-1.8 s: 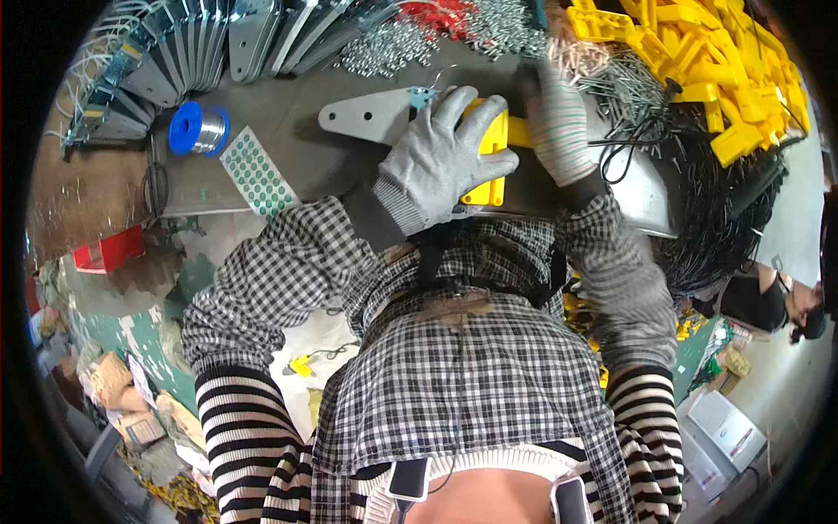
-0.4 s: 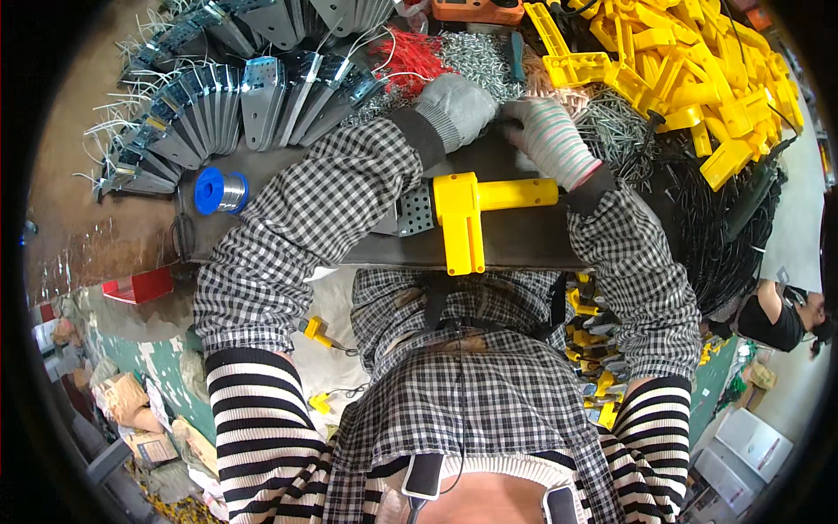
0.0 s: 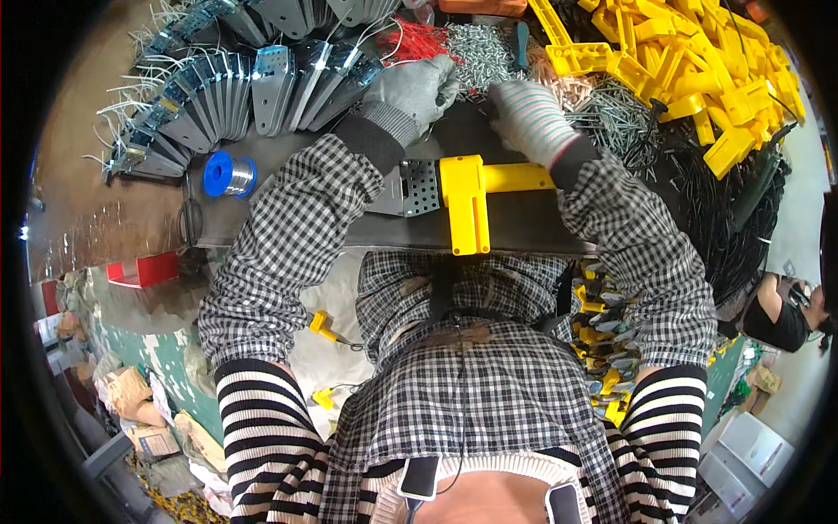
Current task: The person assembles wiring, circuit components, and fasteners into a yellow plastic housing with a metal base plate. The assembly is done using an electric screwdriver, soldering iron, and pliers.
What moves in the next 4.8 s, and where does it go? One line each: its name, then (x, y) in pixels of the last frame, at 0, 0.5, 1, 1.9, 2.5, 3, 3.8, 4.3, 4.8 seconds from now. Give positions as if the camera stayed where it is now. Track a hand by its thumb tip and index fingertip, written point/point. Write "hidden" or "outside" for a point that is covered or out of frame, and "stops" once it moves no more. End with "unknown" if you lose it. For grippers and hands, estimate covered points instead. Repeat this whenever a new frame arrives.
left hand: (445, 96)/(443, 88) (474, 107)/(477, 99) (455, 259)/(458, 248) (431, 124)/(435, 112) (448, 104)/(450, 96) (546, 162)/(550, 163) (541, 179)/(536, 172) (529, 170)/(524, 161) (509, 104)/(513, 91)
right hand: (503, 123)/(500, 104) (498, 250)/(497, 252) (505, 169)/(483, 156) (501, 112)/(498, 106) (506, 120)/(503, 116) (554, 198)/(553, 199) (543, 190)/(549, 193) (565, 182)/(576, 177) (599, 115)/(606, 90)

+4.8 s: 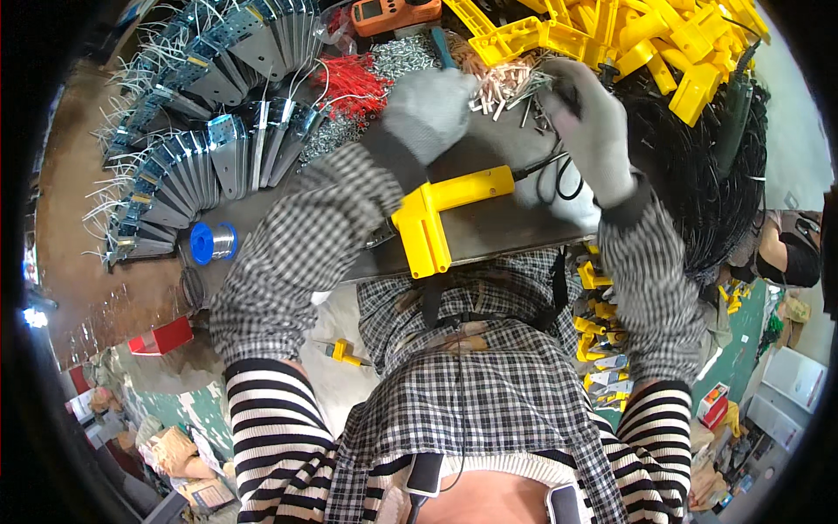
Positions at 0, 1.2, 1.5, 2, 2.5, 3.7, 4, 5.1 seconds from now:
yellow housing with metal plate and cord: (416, 214) (416, 214) (404, 224) (430, 254) (437, 264) (471, 243) (478, 238) (422, 189)
dark green electric screwdriver: (732, 123) (736, 113) (769, 161) (619, 136) (590, 117) (560, 321) (550, 311) (453, 325)
left hand: (456, 108)/(457, 93) (434, 167)/(466, 152) (426, 199)/(427, 176) (480, 210)/(473, 183) (489, 218)/(475, 193) (480, 189)/(469, 169) (487, 187)/(462, 171) (493, 189)/(466, 181)
right hand: (546, 96)/(547, 68) (717, 125)/(745, 114) (774, 153)/(792, 121) (565, 120)/(562, 89) (515, 117)/(517, 99) (511, 380)/(480, 308) (485, 330)/(485, 277) (427, 359)/(406, 302)

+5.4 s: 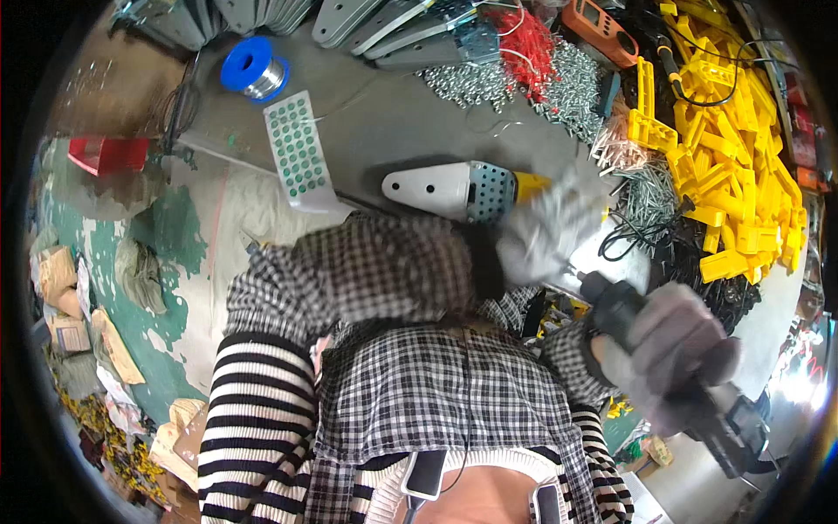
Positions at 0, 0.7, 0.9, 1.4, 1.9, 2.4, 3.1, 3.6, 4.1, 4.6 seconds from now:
yellow housing with metal plate and cord: (524, 190) (529, 208) (530, 200) (518, 196) (505, 191) (511, 198) (511, 202) (512, 204) (515, 205) (519, 207)
dark green electric screwdriver: (674, 373) (673, 212) (700, 207) (652, 217) (639, 203) (633, 205) (634, 211) (634, 211) (638, 217) (636, 218)
left hand: (579, 234)/(596, 192) (566, 269)/(572, 251) (569, 304)/(599, 262) (413, 196)/(449, 140) (408, 169)/(438, 129) (421, 123)/(440, 109) (478, 176)/(479, 167) (481, 183)/(484, 172) (482, 185)/(487, 171) (502, 223)/(495, 176)
right hand: (666, 364)/(681, 335) (614, 178)/(637, 154) (688, 194)/(675, 137) (686, 208)/(674, 194) (673, 192)/(659, 180) (662, 192)/(647, 181) (666, 198)/(651, 186) (667, 199)/(652, 188) (671, 203)/(656, 197) (669, 206)/(655, 198)

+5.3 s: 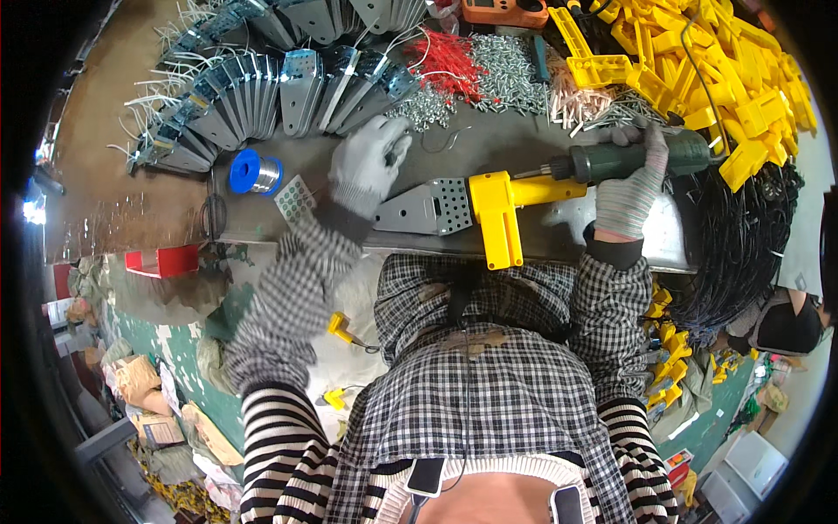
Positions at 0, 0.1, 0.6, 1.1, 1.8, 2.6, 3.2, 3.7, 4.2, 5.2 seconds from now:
yellow housing with metal plate and cord: (492, 200) (492, 200) (492, 200) (490, 198) (494, 198) (495, 197) (493, 198) (488, 201) (487, 198) (431, 210)
dark green electric screwdriver: (631, 159) (642, 172) (634, 188) (635, 192) (626, 193) (624, 195) (624, 196) (640, 201) (808, 206) (773, 210)
left hand: (395, 144)/(406, 130) (399, 134)/(403, 131) (446, 191)/(443, 179) (459, 217)/(457, 207) (463, 217)/(461, 207) (462, 218)/(461, 206) (464, 230)/(462, 205) (454, 234)/(463, 207) (455, 229)/(440, 189) (380, 221)/(367, 204)
right hand: (654, 129)/(640, 124) (670, 142)/(654, 134) (660, 163)/(642, 154) (663, 164)/(651, 160) (658, 167)/(642, 155) (655, 173)/(641, 164) (649, 173)/(636, 165) (649, 179)/(635, 181) (759, 168)/(768, 157) (545, 32)/(555, 33)

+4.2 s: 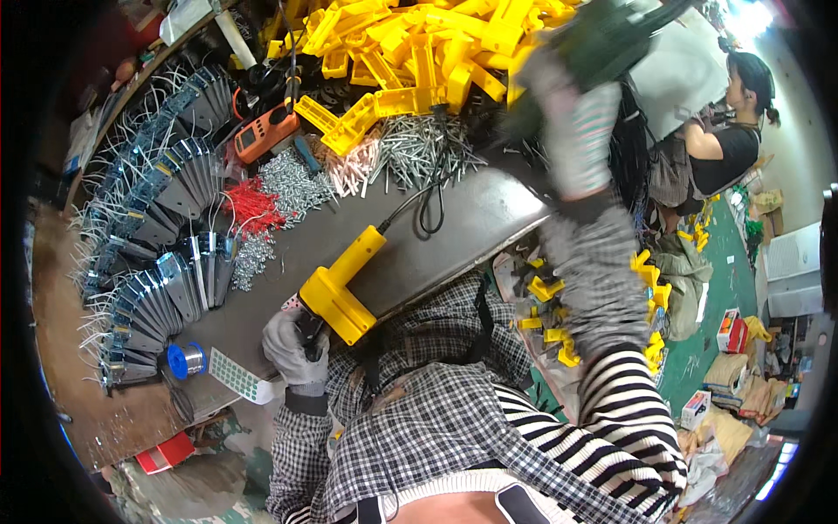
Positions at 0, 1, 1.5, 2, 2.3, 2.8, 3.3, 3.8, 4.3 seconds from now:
yellow housing with metal plate and cord: (329, 292) (284, 330) (324, 254) (221, 320) stops
dark green electric screwdriver: (592, 55) (585, 101) stops
sheet of green round stickers: (240, 376) (240, 376) (240, 376) (260, 364) (242, 360) (238, 365) (240, 362) (246, 375) (236, 369)
left hand: (324, 328)/(290, 308) (275, 352)/(260, 344) (253, 372)/(229, 363) (282, 395)/(279, 384) (267, 392)/(267, 387) (271, 380)/(251, 377) (275, 393)/(271, 387) (258, 409)/(241, 414) (260, 395)/(254, 391)
right hand: (512, 81)/(518, 61) (279, 143)/(287, 136) (289, 86)/(302, 76) (205, 263)/(193, 257) (260, 382)/(254, 378) (251, 255)/(241, 252) (262, 389)/(253, 381) (240, 312)/(233, 305) (256, 385)/(246, 381)

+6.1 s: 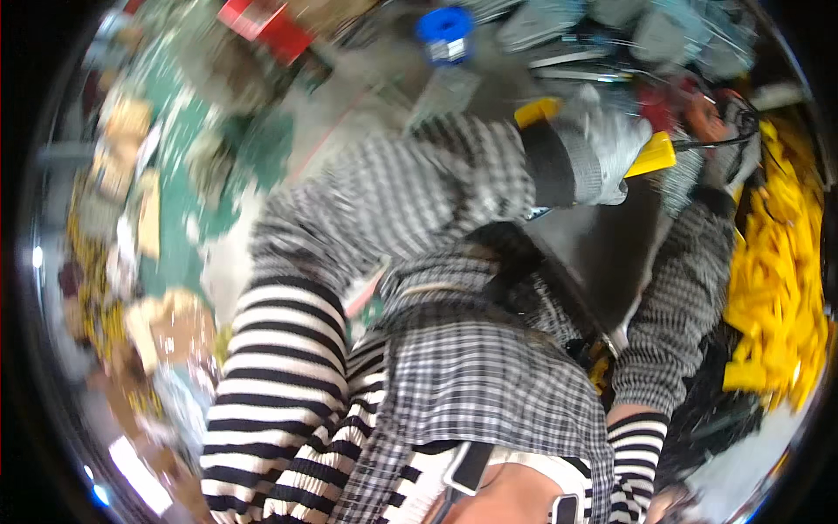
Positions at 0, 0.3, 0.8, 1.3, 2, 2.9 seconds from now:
yellow housing with metal plate and cord: (634, 157) (308, 193) hidden hidden hidden hidden
metal heating plate with white wires: (573, 86) (573, 86) (573, 86) (599, 85) (597, 47) (509, 15)
metal heating plate with white wires: (574, 70) (574, 70) (574, 70) (574, 70) hidden (562, 49)
left hand: (607, 176)/(620, 135) (314, 231)/(331, 208) (492, 139)/(503, 107) (574, 113)/(590, 57) (572, 57)/(567, 22) (487, 8)/outside
right hand: (742, 118)/(731, 102) (424, 202)/(409, 184) (525, 152)/(530, 141) (633, 75)/(642, 83) (648, 51)/(644, 61) (591, 44)/(600, 49)

